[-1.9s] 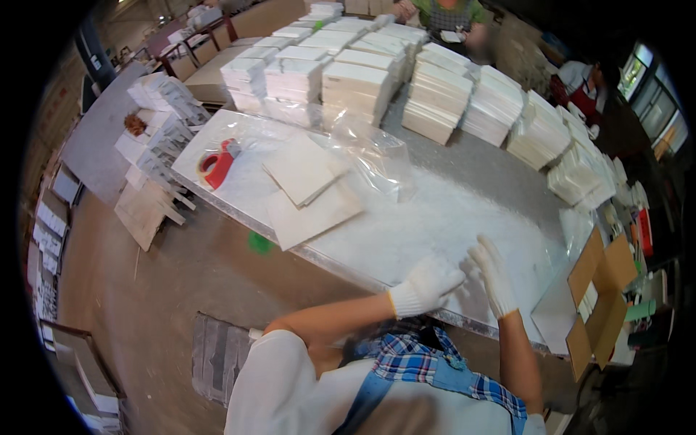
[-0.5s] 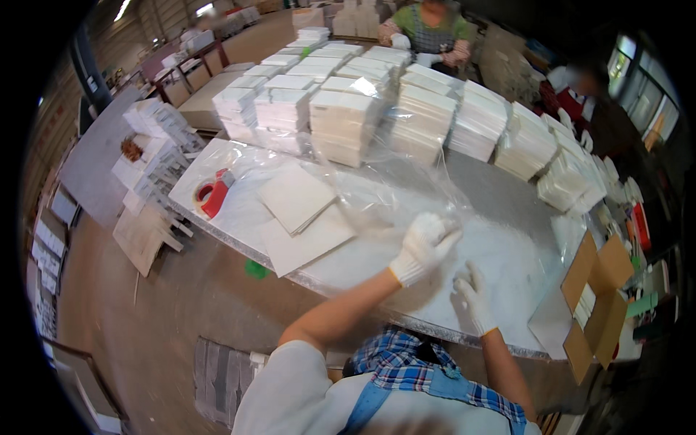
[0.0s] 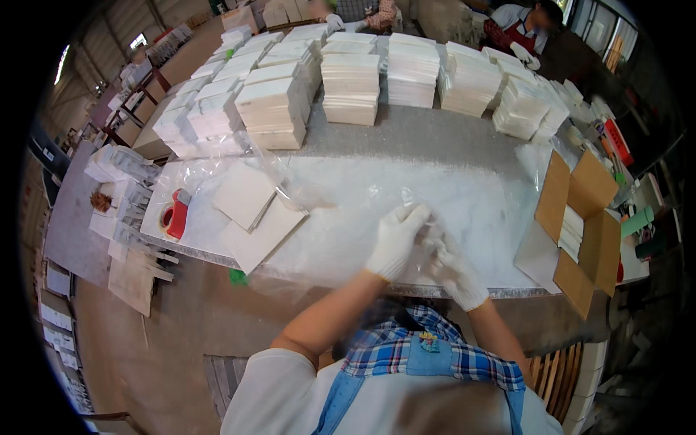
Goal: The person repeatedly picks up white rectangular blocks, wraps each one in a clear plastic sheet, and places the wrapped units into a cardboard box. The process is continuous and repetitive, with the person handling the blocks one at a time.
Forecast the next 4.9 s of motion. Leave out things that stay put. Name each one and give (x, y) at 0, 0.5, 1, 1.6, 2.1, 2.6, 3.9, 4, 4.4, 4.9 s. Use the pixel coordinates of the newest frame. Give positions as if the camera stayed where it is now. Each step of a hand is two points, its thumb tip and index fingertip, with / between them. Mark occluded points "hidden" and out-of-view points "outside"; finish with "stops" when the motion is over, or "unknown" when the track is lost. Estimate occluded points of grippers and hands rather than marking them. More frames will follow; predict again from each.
clear plastic sheet: (359, 223) (369, 222) (383, 209) (389, 207) (411, 239) (384, 240) (397, 228) (409, 227) (430, 225) (424, 223)
left hand: (425, 209)/(430, 213) (434, 205)/(439, 205) (455, 223)/(445, 202) (453, 224)/(455, 220) (393, 197)/(403, 201) (426, 180)/(416, 182) (405, 152)/(402, 153) (419, 155)/(416, 156) (433, 165)/(430, 157) (451, 222)/(443, 204)
right hand: (440, 254)/(435, 232) (417, 263)/(448, 230) (451, 238)/(446, 222) (444, 247)/(431, 232) (461, 274)/(455, 269) (428, 317)/(419, 318) (428, 333)/(419, 326) (425, 335)/(416, 328) (431, 326)/(428, 324) (438, 314)/(442, 309)

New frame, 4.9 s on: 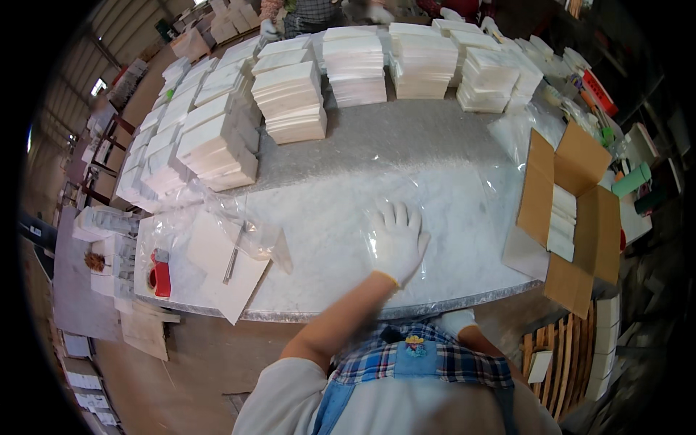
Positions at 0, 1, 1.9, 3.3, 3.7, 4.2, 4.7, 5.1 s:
clear plastic sheet: (400, 231) (392, 223) (394, 216) stops
white rectangular block: (285, 77) (285, 77) (285, 77) (274, 89) (280, 81) (318, 115) (383, 193) (383, 194)
left hand: (426, 232)/(414, 213) (437, 296)/(433, 266) (288, 78)/(264, 65) (233, 91)/(249, 96) (286, 94)/(276, 77) (331, 130)/(310, 115) (388, 208)/(376, 179) (367, 160)/(357, 144)
right hand: (434, 317)/(438, 310) (412, 213)/(412, 191) (401, 252)/(401, 226) stops

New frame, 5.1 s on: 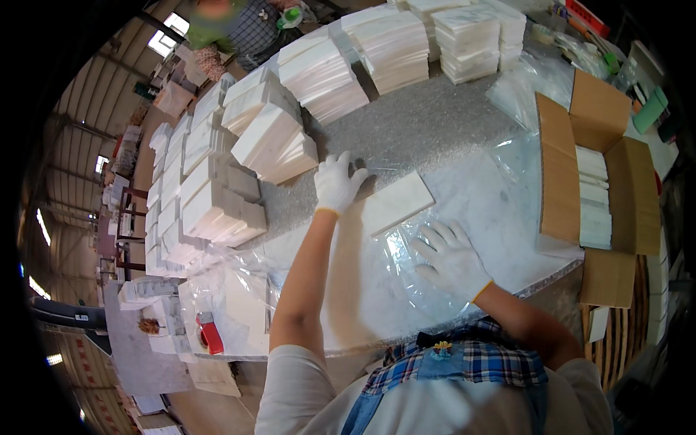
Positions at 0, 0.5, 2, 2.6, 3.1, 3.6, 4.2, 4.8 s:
white rectangular block: (257, 133) (257, 133) (257, 133) (296, 151) (391, 196) (389, 186) (395, 192) (400, 196)
left hand: (367, 175)/(353, 160) (368, 179)/(364, 174) (270, 147)/(247, 129) (313, 164)/(285, 143) (397, 216)/(370, 178) (401, 211)/(368, 177) (400, 216)/(367, 179) (399, 223)/(371, 180)
right hand: (424, 266)/(416, 240) (423, 265)/(416, 240) (420, 229)/(413, 209) (419, 229)/(412, 209) (433, 235)/(426, 215) (425, 180)/(409, 149) (429, 193)/(420, 171) (441, 193)/(438, 167)

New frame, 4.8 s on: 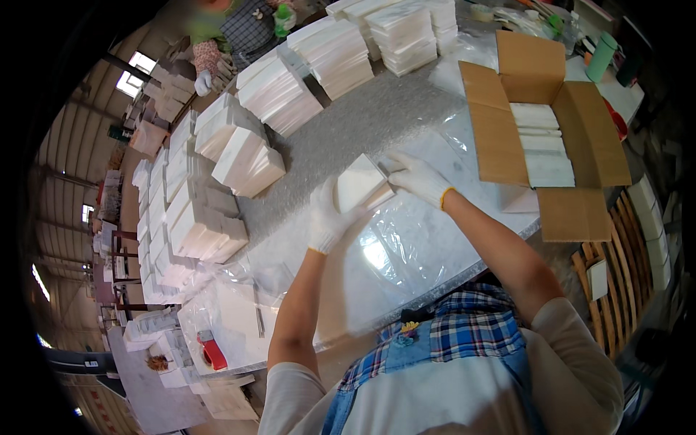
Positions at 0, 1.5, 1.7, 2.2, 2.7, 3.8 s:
white rectangular block: (357, 185) (328, 153) (335, 153) (327, 165) (326, 166) (356, 191)
left hand: (363, 212)/(331, 178) (335, 172)/(313, 142) (343, 172)/(322, 142) (335, 183)/(311, 157) (335, 187)/(309, 158) (361, 214)/(337, 176)
right hand: (396, 176)/(391, 154) (388, 186)/(382, 172) (390, 187)/(383, 173) (376, 195)/(366, 190) (369, 217)/(356, 214) (451, 296)/(455, 280)

